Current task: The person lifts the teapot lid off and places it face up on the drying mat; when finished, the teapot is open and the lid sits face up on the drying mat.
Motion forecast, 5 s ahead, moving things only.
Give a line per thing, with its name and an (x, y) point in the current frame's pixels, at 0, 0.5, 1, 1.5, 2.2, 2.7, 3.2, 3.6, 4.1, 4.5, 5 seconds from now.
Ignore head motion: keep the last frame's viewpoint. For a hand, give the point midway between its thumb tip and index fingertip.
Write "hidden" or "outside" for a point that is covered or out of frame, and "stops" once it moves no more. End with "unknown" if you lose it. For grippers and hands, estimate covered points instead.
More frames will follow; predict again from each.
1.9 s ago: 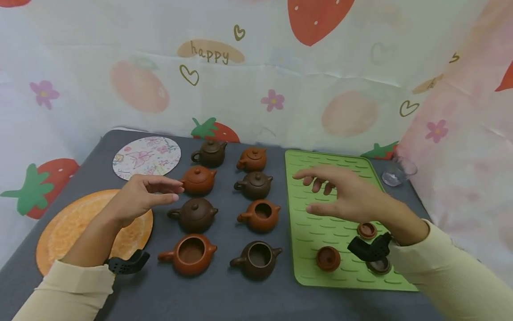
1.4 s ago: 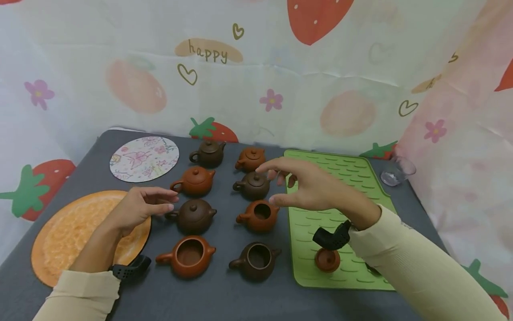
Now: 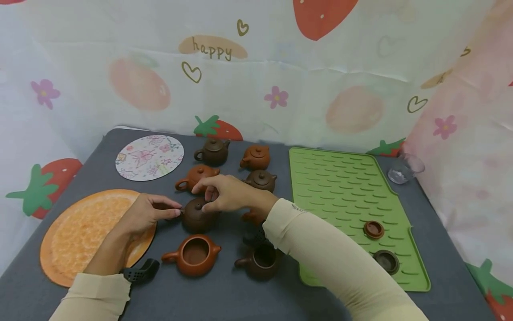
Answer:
dark brown teapot lid: (197, 207) (196, 206) (196, 207) (194, 206) (194, 200) (200, 190) (223, 177) (247, 171) (277, 169) (298, 173) (312, 188)
right hand: (200, 198) (198, 204) (198, 205) (202, 199) (203, 191) (203, 181) (226, 170) (248, 168) (270, 169) (290, 173) (303, 186)

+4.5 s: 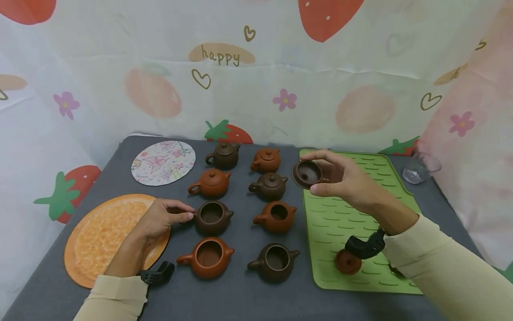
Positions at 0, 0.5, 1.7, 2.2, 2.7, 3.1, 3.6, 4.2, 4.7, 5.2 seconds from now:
dark brown teapot lid: (308, 174) (322, 189) (339, 210) (342, 219) stops
left hand: (196, 209) (196, 209) (196, 209) (196, 209) (196, 209) (196, 209) (194, 193) (211, 170) (239, 169) (256, 173)
right hand: (300, 174) (313, 187) (328, 207) (330, 215) (331, 218) (329, 218) (332, 210) (334, 192) (318, 179) (295, 173)

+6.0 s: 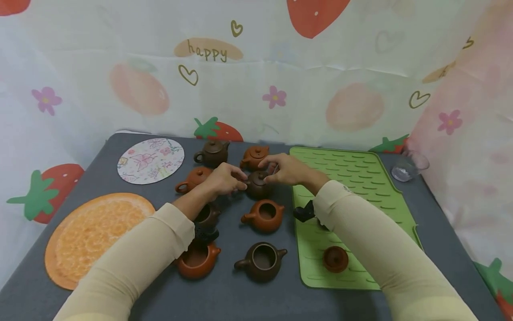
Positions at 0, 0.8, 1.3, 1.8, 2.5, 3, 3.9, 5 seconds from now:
small dark brown teapot lid: (259, 178) (257, 179) (258, 176) (262, 172) (267, 165) (280, 159) (321, 163) (358, 184)
right hand: (258, 173) (256, 176) (258, 172) (263, 172) (264, 160) (276, 159) (313, 163) (346, 183)

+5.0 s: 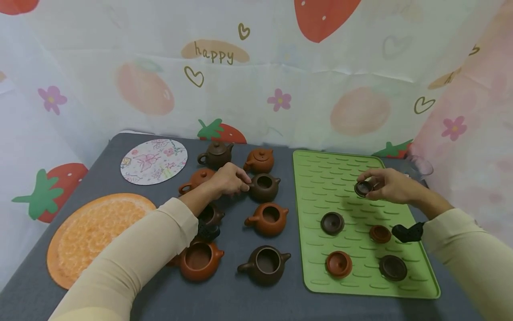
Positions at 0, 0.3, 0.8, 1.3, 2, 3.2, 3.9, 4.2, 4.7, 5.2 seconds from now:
small dark brown teapot lid: (364, 188) (369, 196) (371, 202) (367, 205) stops
left hand: (248, 184) (247, 184) (247, 184) (248, 184) (247, 179) (221, 151) (199, 165) (193, 170) (192, 177) (193, 181)
right hand: (350, 187) (355, 195) (355, 202) (352, 203) (356, 192) (344, 172) (325, 174) (318, 171) (288, 162) (253, 156)

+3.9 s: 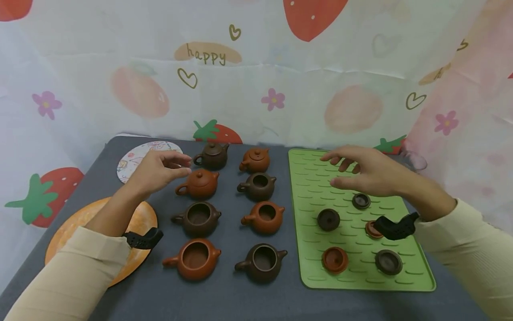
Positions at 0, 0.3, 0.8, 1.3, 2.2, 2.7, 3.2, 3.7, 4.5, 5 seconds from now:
red-brown teapot lid: (200, 177) (200, 177) (200, 177) (200, 177) (200, 177) (198, 177) (196, 179) (196, 175) (209, 170) (214, 167)
left hand: (194, 166) (189, 171) (188, 178) (189, 182) stops
right hand: (318, 171) (311, 169) (281, 160) (247, 156) (209, 168) (199, 172) (198, 175) (202, 171) (217, 168) (216, 160)

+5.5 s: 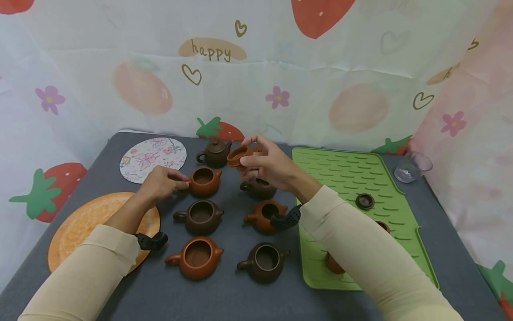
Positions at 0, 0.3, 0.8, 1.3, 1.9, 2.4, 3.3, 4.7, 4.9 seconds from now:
red-brown teapot lid: (237, 156) (255, 151) (283, 142) (309, 143) (324, 161) (331, 176) (329, 190) stops
left hand: (191, 181) (191, 182) (191, 181) (191, 181) (191, 181) (191, 181) (191, 181) (202, 160) (210, 155)
right hand: (241, 154) (253, 151) (277, 145) (300, 147) (315, 162) (321, 176) (319, 188) (328, 175) (326, 171)

